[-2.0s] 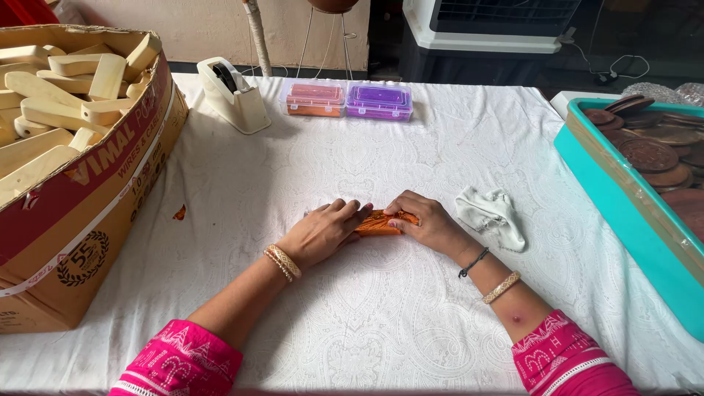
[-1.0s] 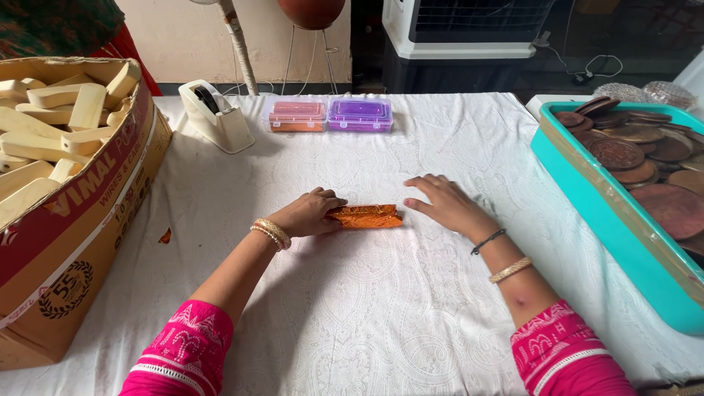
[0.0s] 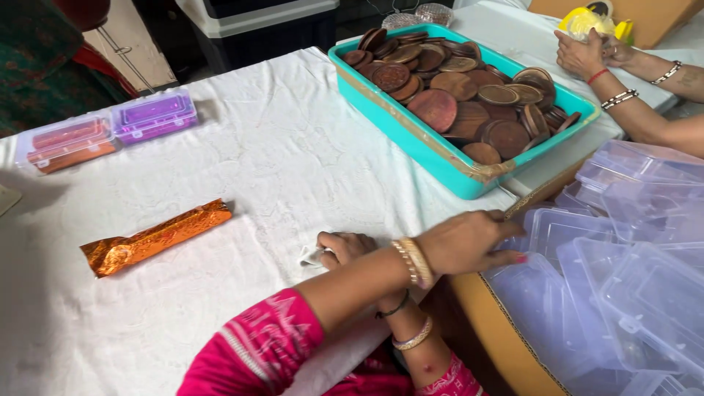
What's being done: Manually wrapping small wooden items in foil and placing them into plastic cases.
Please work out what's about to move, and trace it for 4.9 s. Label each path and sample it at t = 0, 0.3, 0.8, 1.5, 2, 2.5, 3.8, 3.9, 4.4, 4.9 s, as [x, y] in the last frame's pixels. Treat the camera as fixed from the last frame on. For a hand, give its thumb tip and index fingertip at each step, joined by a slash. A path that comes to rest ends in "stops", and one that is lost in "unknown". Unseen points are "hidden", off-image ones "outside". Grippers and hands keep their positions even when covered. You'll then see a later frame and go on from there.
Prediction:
orange foil-wrapped packet: [157, 239] [157, 239] [157, 239] [157, 239] [157, 239] [157, 239] [157, 239] [157, 239] [172, 245] [174, 244]
white cloth rag: [315, 259] [313, 258] [303, 257] [310, 260] [252, 261] [159, 264] [234, 254] [277, 249] [307, 203] [307, 203]
clear hinged plastic case: [567, 236] [571, 235] [642, 257] [672, 186] [326, 164] [266, 256] [261, 266] [262, 266] [251, 271] [242, 259]
left hand: [523, 264]/[522, 237] [595, 265]/[577, 238] [655, 199]/[647, 160] [632, 192]/[650, 182] [251, 128]/[239, 125] [185, 226]/[195, 220] [212, 242]/[207, 244] [214, 247]/[206, 254] [172, 252]/[159, 233] [174, 255]/[164, 237]
right hand: [323, 257]/[326, 250] [322, 254]/[324, 256] [312, 255]/[313, 254] [304, 263]/[316, 254] [370, 209]/[371, 197] [207, 254]/[194, 232] [288, 250]/[262, 233] [312, 228]/[288, 222] [268, 261]/[273, 235] [261, 248]/[252, 231]

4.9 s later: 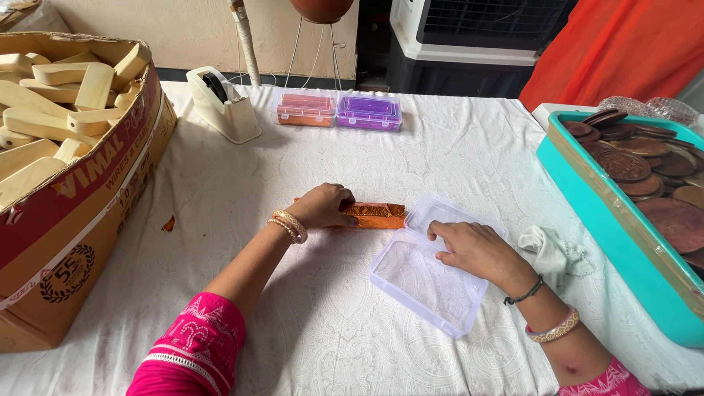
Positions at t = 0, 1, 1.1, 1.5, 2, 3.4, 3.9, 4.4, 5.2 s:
orange foil-wrapped packet: [356, 216] [402, 227] [404, 231] [406, 240] [408, 239] [404, 234] [410, 235] [408, 229] [407, 227]
clear hinged plastic case: [438, 262] [426, 210] stops
left hand: [355, 225]/[350, 206] [394, 238]/[394, 218] [398, 244]/[395, 225] [401, 252]/[395, 235] [397, 250]/[397, 226] [369, 232]/[377, 223] [376, 235]/[385, 217] [373, 235]/[388, 217] [375, 230]/[387, 213]
right hand: [438, 258]/[435, 239] [458, 192]/[449, 188] [445, 209]/[442, 201] [431, 259]/[426, 229] [421, 261]/[418, 227] [431, 254]/[429, 225] [444, 250]/[436, 226] [448, 223]/[427, 209] [438, 235]/[428, 216]

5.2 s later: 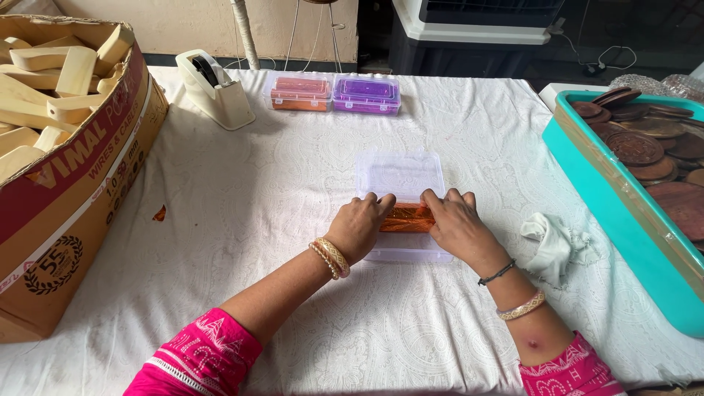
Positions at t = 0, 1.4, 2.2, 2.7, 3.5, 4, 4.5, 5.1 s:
orange foil-wrapped packet: [405, 218] [409, 204] stops
white cloth rag: [557, 246] hidden [538, 233] [372, 189] [377, 216] [363, 165] [411, 173] [411, 218]
rounded wooden block: hidden outside outside [378, 157] [368, 165] [376, 208] [372, 176] [334, 205]
left hand: [371, 221]/[382, 203] [262, 167]/[251, 160] outside [382, 171]/[378, 141] [379, 160]/[367, 151] [361, 168]/[390, 200] [383, 182]/[373, 187] [306, 139]/[290, 135]
right hand: [436, 226]/[425, 206] [496, 203]/[511, 194] [542, 203]/[545, 196] [396, 146]/[389, 126] [393, 159]/[380, 160] [376, 167]/[375, 159] [423, 131]/[416, 159] [403, 214]/[405, 200]

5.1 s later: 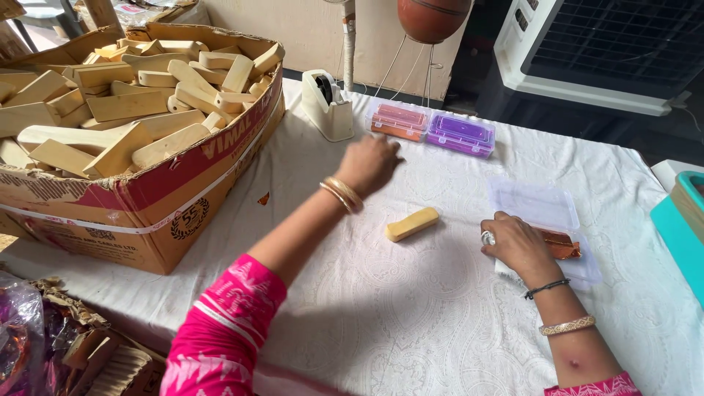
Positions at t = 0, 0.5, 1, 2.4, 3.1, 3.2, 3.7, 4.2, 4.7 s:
white cloth rag: [497, 255] [497, 254] [496, 258] [494, 261] [444, 217] [449, 215] [473, 262] [521, 241] [617, 274]
flat wooden piece: hidden hidden hidden [230, 74] [436, 237] [440, 233] [457, 224] [427, 219] [420, 221]
left hand: [406, 161]/[391, 155] [230, 109]/[236, 99] [187, 65]/[175, 60] [213, 49]/[211, 46] [441, 219]/[442, 218] [441, 219]/[443, 218] [448, 226]/[445, 214] [424, 219]/[414, 211] [416, 245]/[416, 210]
right hand: [482, 251]/[487, 238] [467, 232]/[484, 233] [467, 234]/[483, 234] [469, 240]/[485, 237] [446, 228]/[450, 194] [443, 230]/[450, 198] [488, 210]/[474, 222] [543, 193]/[533, 223] [641, 220]/[647, 243]

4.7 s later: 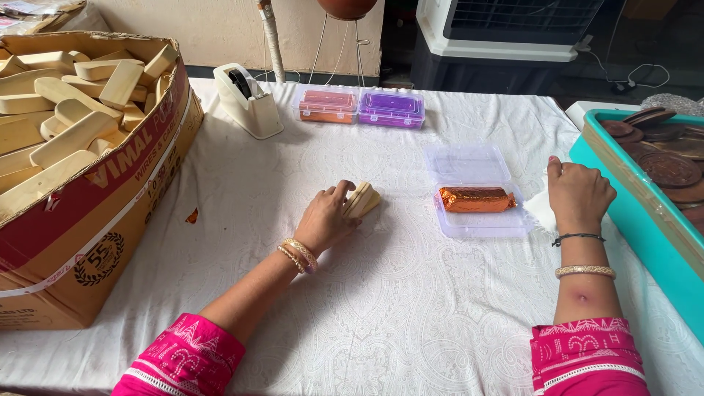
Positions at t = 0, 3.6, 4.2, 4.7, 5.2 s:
white cloth rag: [540, 211] hidden hidden hidden [564, 238]
orange and silver foil sheet: hidden outside outside [284, 261] [356, 267]
left hand: [358, 223]/[351, 188] outside outside outside unknown

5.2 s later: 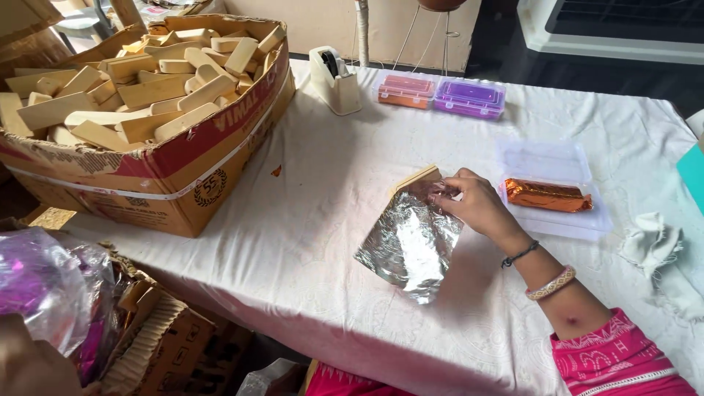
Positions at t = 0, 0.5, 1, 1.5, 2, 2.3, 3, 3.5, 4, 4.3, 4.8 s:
rounded wooden block: [416, 184] [416, 184] [413, 184] [415, 185] [410, 199] [402, 201] [407, 206] [407, 208] [409, 204] [408, 200] [405, 198]
flat wooden piece: [415, 176] [415, 176] [412, 175] [414, 176] [409, 190] [401, 192] [406, 198] [406, 198] [409, 194] [408, 190] [405, 188]
orange and silver foil sheet: [410, 240] [407, 263] [404, 272] [408, 251] [418, 239] [417, 239] [418, 242] [420, 240] [416, 228] [409, 225] [404, 222]
right hand: [433, 199]/[439, 190] [428, 223]/[426, 217] [431, 187]/[421, 164] [425, 196]/[424, 177] [418, 216]/[422, 198] [413, 212]/[414, 195] [417, 225]/[416, 196] [418, 228]/[416, 196] [417, 222]/[420, 193] [416, 219]/[422, 187] [412, 218]/[422, 182]

